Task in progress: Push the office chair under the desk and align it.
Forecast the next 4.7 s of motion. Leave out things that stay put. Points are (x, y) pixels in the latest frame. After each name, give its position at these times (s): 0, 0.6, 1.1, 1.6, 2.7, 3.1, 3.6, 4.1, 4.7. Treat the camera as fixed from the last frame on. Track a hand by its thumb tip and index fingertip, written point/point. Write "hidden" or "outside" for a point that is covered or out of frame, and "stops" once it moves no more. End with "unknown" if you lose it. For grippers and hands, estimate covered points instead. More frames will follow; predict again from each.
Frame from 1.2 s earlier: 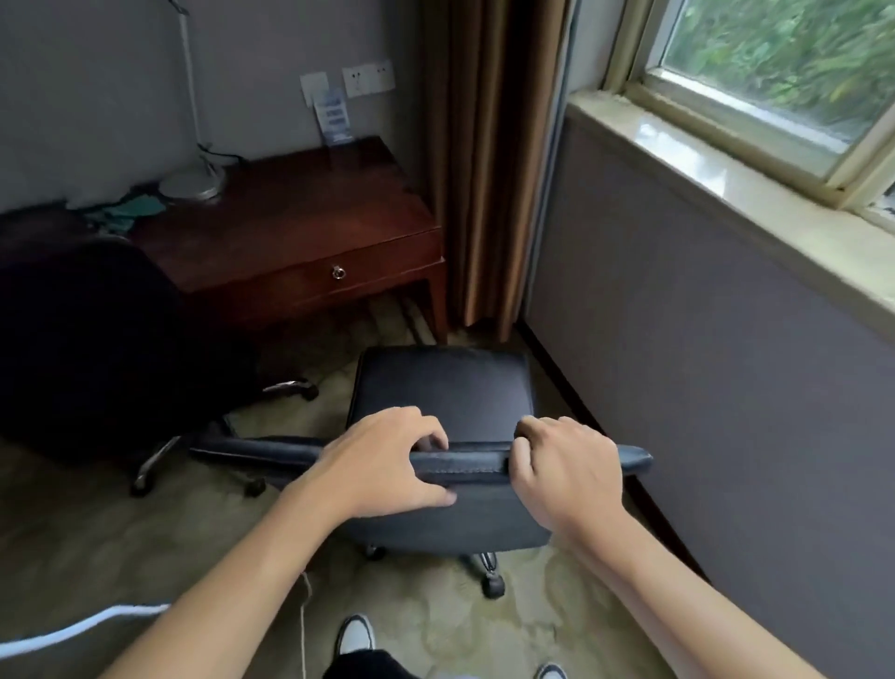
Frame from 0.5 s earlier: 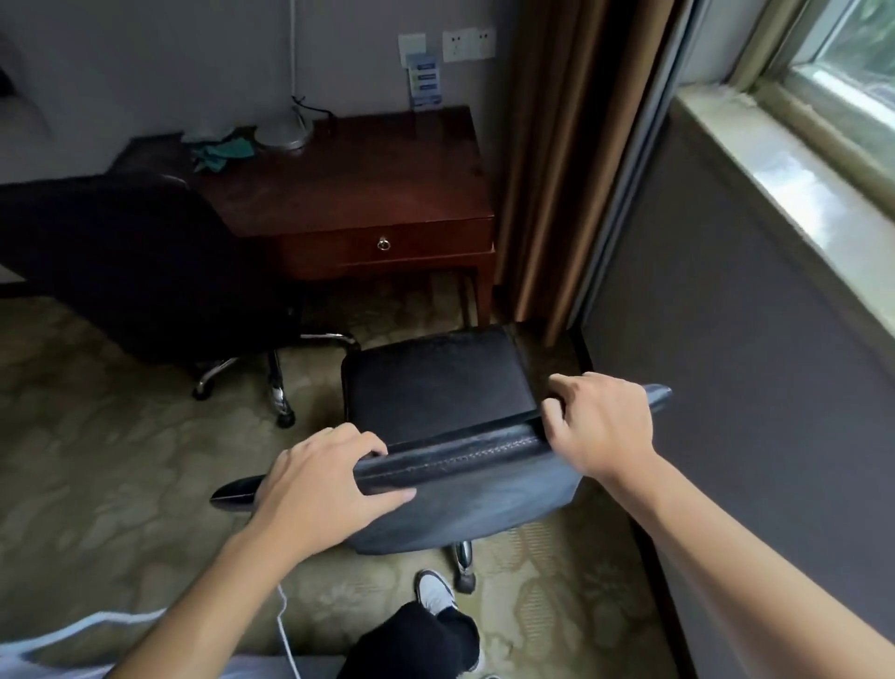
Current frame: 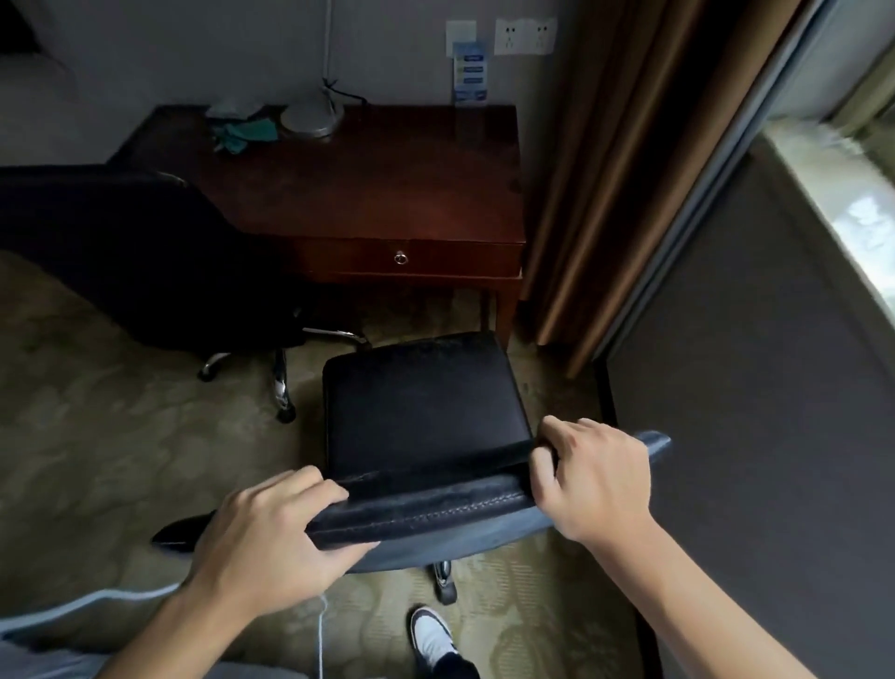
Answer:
black office chair: (427, 490) (406, 396) (349, 391) (297, 366) (289, 291) (298, 273) (302, 263) (315, 270) (314, 245)
left hand: (367, 531)/(340, 510) (320, 429)/(300, 404) (282, 411)/(266, 392) (264, 378)/(248, 364) (271, 293)/(245, 285) (280, 262)/(259, 246) (287, 238)/(270, 224) (311, 263)/(278, 246) (297, 223)/(265, 211)
right hand: (547, 444)/(568, 467) (454, 360)/(466, 376) (427, 361)/(438, 385) (403, 337)/(405, 355) (393, 245)/(395, 279) (393, 220)/(394, 246) (407, 203)/(407, 223) (425, 200)/(426, 218) (409, 175)/(411, 198)

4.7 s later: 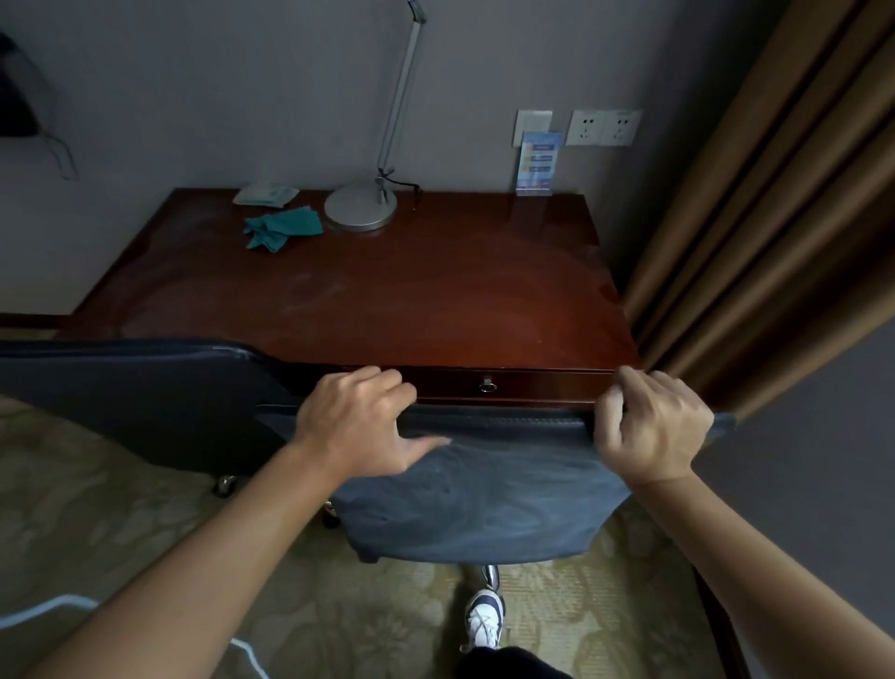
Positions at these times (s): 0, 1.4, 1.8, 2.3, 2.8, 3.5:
black office chair: (482, 479) (467, 382) (475, 381) (493, 381) (518, 409) (528, 419)
left hand: (446, 436)/(395, 413) (448, 343)/(405, 325) (449, 346)/(404, 329) (448, 349)/(404, 332) (460, 384)/(417, 357) (471, 359)/(432, 333)
right hand: (627, 379)/(629, 412) (592, 291)/(595, 313) (591, 300)/(592, 321) (586, 301)/(590, 320) (595, 329)/(601, 347) (586, 335)/(593, 352)

